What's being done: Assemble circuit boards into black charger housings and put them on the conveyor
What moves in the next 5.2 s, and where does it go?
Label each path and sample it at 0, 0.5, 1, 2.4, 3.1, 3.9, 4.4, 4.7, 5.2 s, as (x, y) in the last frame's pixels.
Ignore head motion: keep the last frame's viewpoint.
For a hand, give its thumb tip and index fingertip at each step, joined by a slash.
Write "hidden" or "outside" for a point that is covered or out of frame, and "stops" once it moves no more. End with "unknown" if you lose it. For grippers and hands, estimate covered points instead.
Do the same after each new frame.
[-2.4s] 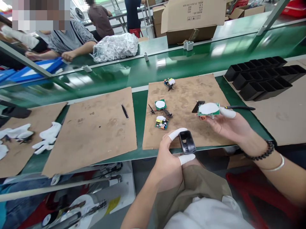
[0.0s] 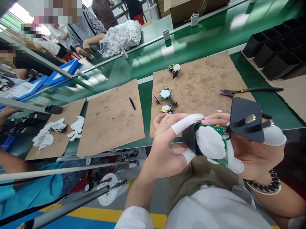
black charger housing: (190, 138) (190, 139) (189, 139) (193, 132) (195, 137) (198, 121) (206, 114) (199, 114) (200, 119)
green circuit board with plug cap: (211, 143) (207, 143) (203, 144) (196, 132) (196, 136) (201, 117) (212, 112) hidden hidden
left hand: (192, 142)/(203, 120) (191, 144)/(202, 122) (195, 145)/(199, 121) (198, 143)/(195, 122) (196, 144)/(196, 125) (204, 128)/(195, 113) (187, 130)/(179, 116) (182, 129)/(177, 119) (198, 133)/(184, 114)

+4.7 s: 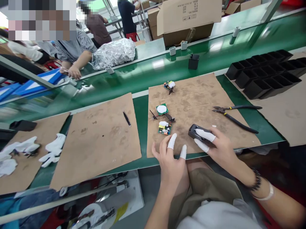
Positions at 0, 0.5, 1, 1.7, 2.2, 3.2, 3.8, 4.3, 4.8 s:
black charger housing: (197, 133) (206, 147) hidden hidden hidden (222, 160) (201, 122) (177, 61) (138, 59)
left hand: (180, 147)/(175, 137) (197, 152)/(183, 133) (209, 160)/(190, 138) (208, 163)/(194, 139) (221, 173)/(194, 140) (215, 152)/(210, 152) (205, 141)/(206, 139) (189, 137)/(196, 147) (173, 138)/(179, 127)
right hand: (201, 138)/(197, 134) (200, 138)/(203, 131) (212, 148)/(197, 150) (213, 153)/(205, 153) (208, 164)/(214, 152) (216, 138)/(215, 143) (200, 113)/(201, 113) (175, 51)/(178, 54) (164, 140)/(173, 144)

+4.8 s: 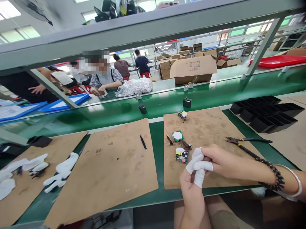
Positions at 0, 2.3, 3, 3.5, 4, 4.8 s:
bunch of black charger housings: hidden (277, 124) (203, 134) (204, 131) stops
black charger housing: hidden hidden (242, 116) (236, 117) (222, 116) (230, 139)
black charger housing: hidden hidden (224, 117) (224, 117) (216, 114) (204, 115)
left hand: (200, 165)/(200, 154) (186, 178)/(181, 169) (188, 176)/(182, 170) (188, 175)/(183, 169) (187, 176)/(184, 170) (212, 180)/(196, 155)
right hand: (191, 166)/(198, 172) (260, 120)/(261, 121) (199, 138)/(198, 130) (229, 117)/(230, 114) (208, 117)/(209, 113) (220, 157)/(213, 131)

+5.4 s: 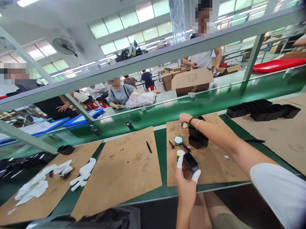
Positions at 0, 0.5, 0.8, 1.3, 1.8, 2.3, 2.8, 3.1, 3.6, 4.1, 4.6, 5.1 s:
green circuit board with plug cap: (185, 125) (196, 119) (221, 158) (220, 156) (220, 167) (235, 163) (226, 166) (227, 166) (225, 182) (223, 182) stops
black charger housing: (190, 162) (193, 165) (192, 165) (195, 168) (198, 171) (202, 169) (207, 171) (210, 170) (209, 175) stops
left hand: (196, 169)/(182, 155) (198, 172)/(184, 156) (199, 173)/(184, 156) (202, 175)/(186, 157) (210, 179)/(188, 157) (209, 172)/(193, 164) (208, 185)/(192, 153) (215, 183)/(206, 158) (218, 189)/(209, 162) (217, 188)/(210, 164) (215, 188)/(212, 165) (215, 188)/(211, 165)
right hand: (169, 119)/(169, 117) (198, 116)/(198, 114) (221, 149)/(219, 149) (224, 161)/(222, 156) (224, 169)/(217, 165) (236, 165)/(227, 159) (228, 176)/(227, 161) (225, 179)/(230, 157) (226, 188)/(226, 168) (225, 191)/(225, 171) (225, 192)/(225, 171) (224, 193)/(222, 172)

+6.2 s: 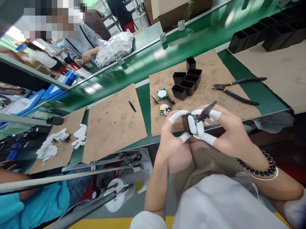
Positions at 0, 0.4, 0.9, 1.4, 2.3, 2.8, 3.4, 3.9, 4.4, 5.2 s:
green circuit board with plug cap: (193, 125) (196, 129) (195, 142) (194, 112) (195, 109) (217, 98) hidden hidden hidden (189, 128)
black charger housing: (186, 124) (195, 132) (192, 144) (191, 118) (188, 108) (205, 97) (191, 117) (201, 108) (201, 129) (179, 129)
left hand: (193, 131)/(187, 112) (201, 148)/(195, 122) (193, 164)/(198, 136) (197, 124)/(189, 108) (179, 127)/(177, 118) (179, 125)/(178, 118) (200, 127)/(189, 113) (189, 130)/(180, 114) (211, 135)/(193, 113) (173, 125)/(182, 122)
right hand: (196, 129)/(191, 116) (200, 135)/(185, 103) (208, 120)/(190, 129) (202, 111)/(194, 110) (200, 115)/(196, 108) (206, 109)/(201, 100) (201, 125)/(192, 115) (201, 114)/(198, 111) (202, 120)/(196, 124) (205, 130)/(198, 124)

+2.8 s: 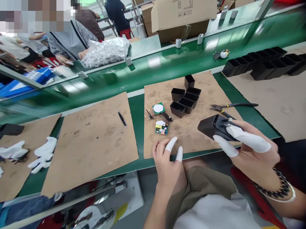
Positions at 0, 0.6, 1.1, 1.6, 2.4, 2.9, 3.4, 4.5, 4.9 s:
green circuit board with plug cap: (220, 125) hidden hidden hidden (190, 155) (186, 132) hidden hidden hidden
black charger housing: (211, 127) (194, 145) (208, 141) (218, 181) (185, 172) (176, 151) (189, 63) (176, 70) (176, 70)
black charger housing: (178, 109) (178, 109) (178, 109) (178, 109) (178, 109) (178, 109) (178, 109) (178, 111) (184, 130)
green circuit board with plug cap: (223, 55) (223, 55) (223, 55) (223, 55) (223, 55) (223, 55) (223, 55) (208, 137) (238, 133)
left hand: (176, 147)/(176, 139) (198, 149)/(187, 133) (187, 152)/(178, 135) (215, 167)/(196, 140) (170, 148)/(181, 145) (177, 147)/(180, 141) (178, 150)/(186, 142) (179, 122)/(179, 109) (185, 137)/(184, 127)
right hand: (207, 134)/(204, 125) (202, 151)/(193, 141) (202, 138)/(199, 134) (205, 148)/(198, 152) (209, 161)/(203, 156) (185, 133)/(176, 123) (176, 60)/(176, 56) (215, 133)/(200, 127) (227, 132)/(217, 116)

